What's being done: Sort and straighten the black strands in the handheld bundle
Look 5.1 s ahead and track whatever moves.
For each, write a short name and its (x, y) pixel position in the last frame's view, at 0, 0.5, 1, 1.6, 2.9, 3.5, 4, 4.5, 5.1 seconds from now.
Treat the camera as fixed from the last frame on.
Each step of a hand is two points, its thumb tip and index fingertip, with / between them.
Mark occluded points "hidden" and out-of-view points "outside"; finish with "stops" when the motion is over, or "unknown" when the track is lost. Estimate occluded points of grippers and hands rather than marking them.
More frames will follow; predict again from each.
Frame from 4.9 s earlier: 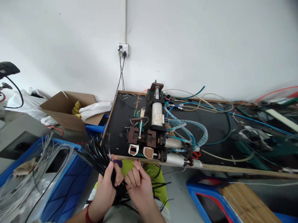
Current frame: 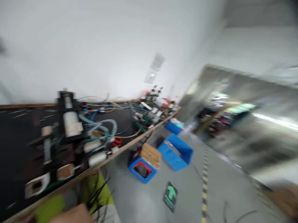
single black cable: hidden outside (49, 187) (50, 185) hidden hidden hidden hidden hidden
single black cable: hidden hidden hidden hidden hidden (52, 200) outside (47, 202) (51, 189)

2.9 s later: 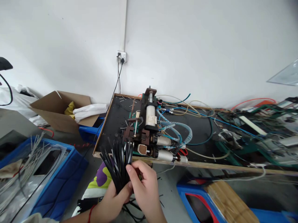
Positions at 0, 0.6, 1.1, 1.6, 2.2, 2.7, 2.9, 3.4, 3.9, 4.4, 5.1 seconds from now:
bundle of black cables: (119, 170) (116, 167) (105, 160) (101, 153) (103, 153) (102, 156) (101, 159) (113, 168) (105, 158) (104, 153) (104, 151)
single black cable: hidden (138, 163) (122, 171) (132, 161) (134, 154) (134, 156) (135, 160) hidden hidden hidden hidden
single black cable: hidden hidden hidden hidden hidden hidden (114, 150) (131, 167) (130, 163) (138, 161) (134, 155)
left hand: (131, 181)/(129, 185) (129, 172)/(129, 187) (122, 162)/(121, 164) (115, 153)/(115, 147) (110, 153)/(117, 150) (113, 154)/(115, 164) (114, 159)/(114, 170) (125, 172)/(123, 177) (119, 158)/(122, 162) (117, 152)/(118, 146) (113, 152)/(120, 151)
right hand: (128, 164)/(129, 175) (137, 163)/(133, 173) (125, 174)/(123, 184) (137, 159)/(136, 167) (135, 159)/(134, 165) (136, 158)/(130, 163) (136, 166)/(129, 169) (152, 177)/(149, 178) (132, 169)/(128, 169) (138, 163)/(134, 173) (133, 158)/(132, 165)

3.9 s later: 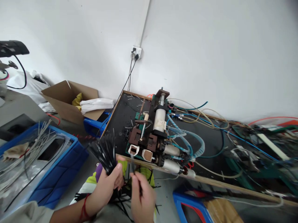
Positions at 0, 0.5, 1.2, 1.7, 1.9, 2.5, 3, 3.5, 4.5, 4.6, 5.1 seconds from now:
bundle of black cables: (108, 159) (107, 153) (108, 152) (108, 152) (111, 151) (115, 152) (112, 152) (111, 150) (115, 170) (118, 171) (117, 166)
single black cable: (133, 170) (142, 168) (138, 161) (138, 161) (140, 161) (144, 161) (142, 159) (140, 158) hidden hidden hidden
left hand: (122, 162)/(124, 166) (121, 155)/(122, 148) (116, 155)/(124, 155) (118, 155)/(125, 156) (118, 155)/(126, 154) (122, 156)/(129, 157) (118, 154)/(125, 149) (118, 154)/(120, 156) (125, 178)/(129, 181) (131, 181)/(131, 186) (129, 173)/(131, 183)
right hand: (135, 176)/(131, 176) (142, 171)/(136, 180) (137, 164)/(135, 171) (139, 164)/(136, 168) (141, 164)/(137, 169) (145, 165)/(141, 169) (142, 162)/(139, 166) (140, 162)/(137, 165) (157, 202)/(157, 216) (148, 184)/(142, 188) (144, 174)/(137, 182)

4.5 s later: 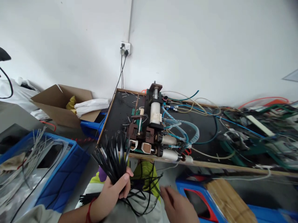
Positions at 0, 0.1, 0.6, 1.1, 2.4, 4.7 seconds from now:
bundle of black cables: (116, 166) (119, 166) (118, 162) (110, 155) (107, 143) hidden
single black cable: hidden hidden (146, 164) (129, 165) (141, 151) hidden
left hand: (126, 172)/(131, 174) (132, 173)/(134, 179) (130, 166)/(133, 176) (128, 158)/(125, 161) (114, 146)/(121, 148) unknown
right hand: (159, 189)/(161, 202) (149, 173)/(144, 178) (144, 165)/(138, 173) (130, 169)/(128, 177) (141, 153)/(140, 160) (142, 170)/(137, 172)

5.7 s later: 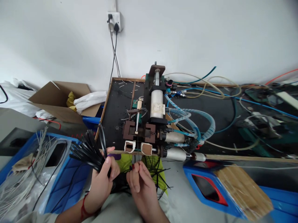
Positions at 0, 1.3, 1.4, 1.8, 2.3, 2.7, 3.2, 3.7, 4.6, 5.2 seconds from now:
bundle of black cables: (92, 156) (92, 166) (92, 166) (106, 177) (94, 166) (98, 161) (90, 153) (93, 153) (90, 157) (104, 172)
single black cable: (139, 159) (136, 173) (136, 173) hidden hidden hidden hidden hidden hidden hidden
single black cable: hidden hidden hidden (137, 171) (139, 170) (121, 174) (138, 162) (137, 155) (136, 156) hidden
left hand: (110, 155)/(114, 148) (108, 163)/(111, 168) (108, 164)/(111, 169) (123, 182)/(126, 192) (115, 167)/(118, 167) (118, 161)/(120, 161) (103, 152)/(115, 150) (107, 153)/(117, 157) (106, 155)/(111, 154) (121, 177)/(121, 176)
right hand: (140, 163)/(137, 169) (142, 182)/(138, 184) (144, 186)/(141, 187) (139, 186)/(136, 178) (140, 177)/(137, 175) (123, 179)/(120, 192) (139, 167)/(135, 180) (139, 159)/(137, 167) (137, 160)/(133, 165) (173, 189)/(170, 195)

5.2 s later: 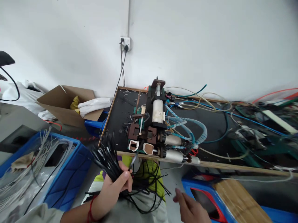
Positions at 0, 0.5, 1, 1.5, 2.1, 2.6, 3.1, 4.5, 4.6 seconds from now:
bundle of black cables: (111, 165) (104, 160) (104, 155) (104, 153) (104, 153) (102, 155) (118, 178) (102, 155) (102, 156)
single black cable: (133, 162) (153, 167) (141, 162) (141, 158) (140, 155) (140, 157) hidden hidden hidden
left hand: (127, 169)/(125, 171) (124, 162)/(126, 160) (122, 155)/(123, 148) (122, 154)/(123, 154) (120, 155)/(124, 156) (116, 157)/(125, 156) (130, 185)/(141, 196) (119, 154)/(122, 157) (120, 154)/(122, 159)
right hand: (171, 185)/(167, 193) (149, 172)/(141, 177) (142, 168)/(138, 180) (140, 161)/(139, 169) (140, 158)/(139, 166) (141, 161)/(135, 171) (160, 182)/(155, 184) (142, 159)/(138, 166) (140, 158)/(137, 165)

